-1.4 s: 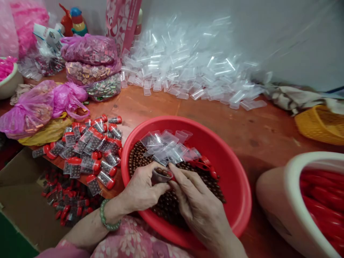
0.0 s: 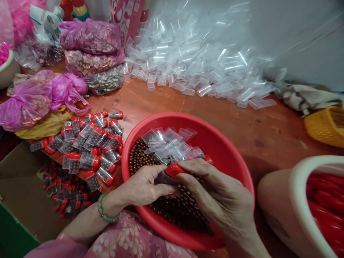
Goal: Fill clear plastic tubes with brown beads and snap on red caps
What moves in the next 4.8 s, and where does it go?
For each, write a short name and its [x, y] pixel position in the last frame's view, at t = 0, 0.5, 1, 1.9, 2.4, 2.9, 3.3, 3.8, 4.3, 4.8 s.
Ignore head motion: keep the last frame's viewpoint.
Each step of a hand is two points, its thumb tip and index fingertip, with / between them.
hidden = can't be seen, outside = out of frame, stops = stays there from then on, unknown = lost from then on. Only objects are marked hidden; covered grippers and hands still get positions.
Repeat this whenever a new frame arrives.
clear plastic tube: [166, 178] [164, 179] [163, 179] [158, 190] [67, 202] hidden hidden hidden hidden hidden
red plastic cap: [174, 171] [171, 173] [169, 171] [161, 180] [74, 200] hidden hidden hidden hidden hidden
clear plastic tube: hidden hidden hidden hidden hidden hidden hidden [156, 188] [174, 184] [172, 181]
left hand: [189, 196]/[182, 188] [190, 192]/[175, 191] [186, 188]/[174, 194] [157, 168]/[167, 183] [71, 192]/[78, 199] [71, 203]/[74, 195] [134, 192]/[139, 190] [147, 186]/[154, 160] [181, 197]/[189, 170] [179, 189]/[181, 188]
right hand: [180, 175]/[173, 169] [170, 183]/[168, 170] [157, 186]/[165, 161] [158, 193]/[162, 173] [179, 163]/[177, 153] [172, 166]/[170, 157] [173, 179]/[167, 186] [159, 196]/[150, 182] [189, 198]/[167, 172] [190, 191]/[186, 183]

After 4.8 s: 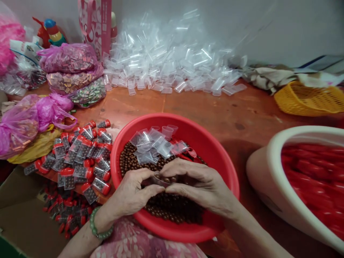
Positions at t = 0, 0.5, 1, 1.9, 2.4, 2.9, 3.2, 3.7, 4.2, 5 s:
red plastic cap: hidden hidden hidden hidden [188, 173] [180, 184] [185, 191] [175, 180] [173, 182] [169, 178]
left hand: [164, 188]/[168, 186] [161, 187]/[165, 180] [160, 191]/[168, 187] [165, 186]/[166, 184] [172, 188]/[169, 181] [174, 187]/[170, 179] [176, 189]/[173, 182] [168, 183]/[167, 176] [173, 190]/[174, 177] [175, 190]/[175, 188]
right hand: [168, 188]/[166, 181] [172, 187]/[167, 175] [169, 190]/[177, 193] [190, 164]/[189, 164] [194, 180]/[190, 173] [179, 188]/[178, 182] [179, 196]/[178, 183] [183, 185]/[175, 180] [171, 186]/[165, 177] [175, 184]/[167, 177]

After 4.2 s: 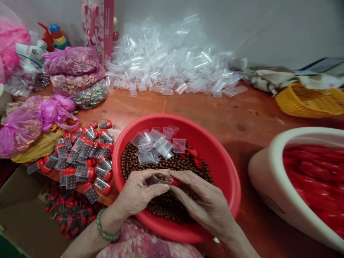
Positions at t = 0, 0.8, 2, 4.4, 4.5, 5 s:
red plastic cap: [175, 181] [170, 177] [164, 177] hidden hidden hidden
left hand: [175, 189]/[176, 176] [176, 188]/[177, 187] [167, 190]/[165, 192] [84, 210]/[83, 198] [101, 193]/[105, 189] [140, 166]/[144, 162]
right hand: [172, 185]/[166, 176] [177, 184]/[169, 176] [167, 184]/[164, 181] [165, 162]/[164, 159] [156, 164]/[152, 159] [149, 158]/[140, 154]

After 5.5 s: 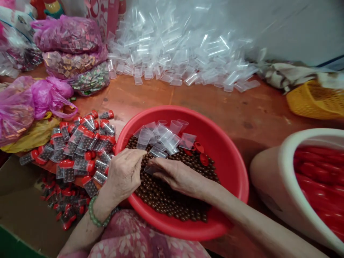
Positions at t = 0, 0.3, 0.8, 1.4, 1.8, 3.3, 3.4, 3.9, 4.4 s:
clear plastic tube: [151, 169] [158, 171] [161, 176] [163, 182] [159, 177] [154, 162] [153, 164] [149, 160] [162, 172]
red plastic cap: hidden hidden hidden hidden hidden [178, 165] [177, 166] [177, 167] [176, 175]
left hand: [140, 158]/[148, 154] [144, 160]/[150, 155] [142, 159]/[150, 156] [163, 190]/[166, 185] [164, 181]/[168, 173] [174, 168]/[168, 162] [175, 169]/[169, 164] [167, 165]/[162, 162] [172, 171]/[174, 172]
right hand: [154, 172]/[148, 170] [158, 168]/[156, 169] [153, 178]/[149, 181] [153, 172]/[158, 181] [191, 158]/[191, 160] [186, 162]/[178, 164] [183, 163]/[177, 167] [189, 168]/[179, 162] [179, 168]/[168, 162]

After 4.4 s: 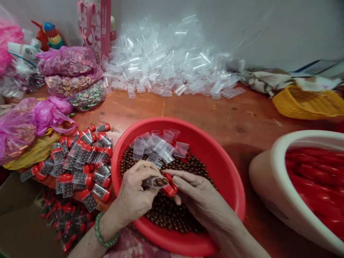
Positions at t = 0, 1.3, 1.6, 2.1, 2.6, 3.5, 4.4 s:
clear plastic tube: [155, 183] [155, 184] [153, 182] [151, 180] [156, 183] [149, 182] [148, 204]
red plastic cap: [169, 186] [171, 178] [162, 172] [165, 171] [160, 171] [153, 172] hidden
left hand: [164, 182]/[167, 183] [167, 191]/[162, 193] [165, 187]/[164, 189] [166, 187]/[168, 183] [167, 194]/[169, 189] [164, 186]/[160, 196] [139, 186]/[148, 182]
right hand: [171, 178]/[162, 173] [178, 184]/[169, 174] [169, 179]/[158, 171] [173, 176]/[167, 166] unknown

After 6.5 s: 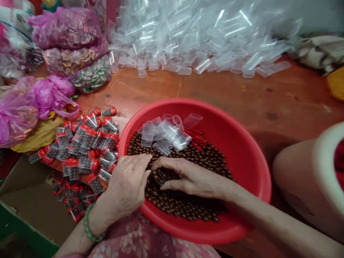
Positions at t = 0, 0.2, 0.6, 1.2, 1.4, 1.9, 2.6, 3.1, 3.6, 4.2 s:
clear plastic tube: [160, 176] [168, 176] [178, 186] [173, 171] [164, 168] [167, 162] [158, 163] [160, 162] [165, 172] [158, 159]
red plastic cap: hidden hidden hidden hidden hidden hidden hidden [190, 134] [216, 142] [181, 171]
left hand: [148, 172]/[152, 158] [163, 186]/[158, 148] [188, 195]/[191, 189] [180, 183]/[188, 170] [174, 180]/[181, 171] [175, 175]/[181, 168] [172, 177]/[171, 160] [167, 182]/[169, 152] [179, 184]/[180, 165] [185, 166]/[169, 158]
right hand: [161, 183]/[153, 174] [168, 189]/[156, 172] [191, 204]/[170, 174] [185, 189]/[178, 170] [191, 192]/[187, 160] [194, 196]/[192, 162] [201, 160]/[195, 144] [194, 140]/[192, 137] [213, 160]/[203, 153] [187, 179]/[176, 176]

